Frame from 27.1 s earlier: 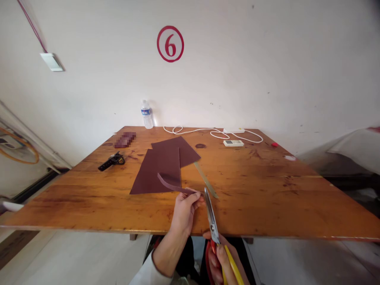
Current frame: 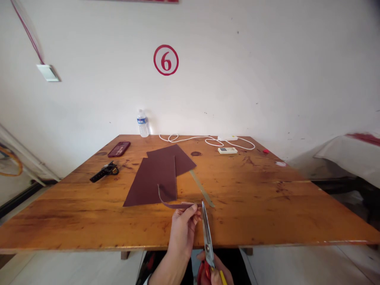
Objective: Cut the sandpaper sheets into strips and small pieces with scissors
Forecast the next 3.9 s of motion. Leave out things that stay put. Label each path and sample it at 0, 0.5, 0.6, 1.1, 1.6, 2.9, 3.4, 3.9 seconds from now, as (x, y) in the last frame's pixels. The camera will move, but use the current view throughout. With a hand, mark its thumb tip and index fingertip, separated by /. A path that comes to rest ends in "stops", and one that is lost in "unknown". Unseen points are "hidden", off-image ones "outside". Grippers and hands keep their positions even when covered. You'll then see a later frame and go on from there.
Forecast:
scissors with red and yellow handles: hidden hidden hidden (231, 228) (234, 230) hidden (213, 247) (212, 247)
curled maroon sandpaper strip: (176, 207) (181, 212) (182, 215) (188, 219) (189, 220) (181, 205) (179, 209) (179, 209)
left hand: (199, 205)/(194, 207) (205, 219)/(201, 221) (207, 226)/(203, 228) (219, 239)/(211, 242) (221, 237)/(215, 238) (205, 202)/(200, 204) stops

